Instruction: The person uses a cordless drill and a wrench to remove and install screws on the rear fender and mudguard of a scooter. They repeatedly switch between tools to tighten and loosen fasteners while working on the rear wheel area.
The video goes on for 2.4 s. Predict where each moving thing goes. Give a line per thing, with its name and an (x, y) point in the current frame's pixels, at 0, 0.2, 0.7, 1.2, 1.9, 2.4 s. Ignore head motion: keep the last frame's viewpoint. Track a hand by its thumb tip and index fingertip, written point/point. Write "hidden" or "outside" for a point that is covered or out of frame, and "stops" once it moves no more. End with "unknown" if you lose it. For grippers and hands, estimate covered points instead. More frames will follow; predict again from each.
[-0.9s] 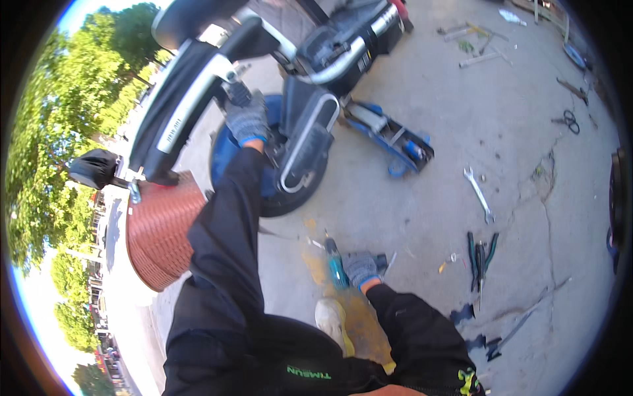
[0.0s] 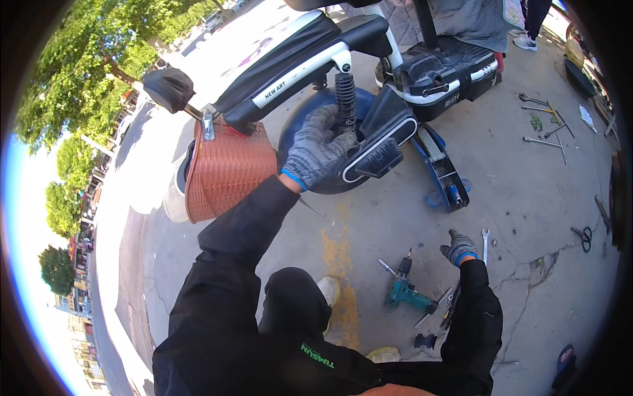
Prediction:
left hand: (341, 137)/(326, 109) (199, 142)/(182, 129) (208, 108)/(209, 112) (214, 113)/(215, 110) (197, 122)/(200, 119) (188, 124)/(192, 133)
right hand: (438, 251)/(448, 230) (400, 182)/(403, 146) (455, 257)/(462, 252) (500, 354)/(501, 355) (393, 27)/(406, 15) outside/(378, 11)

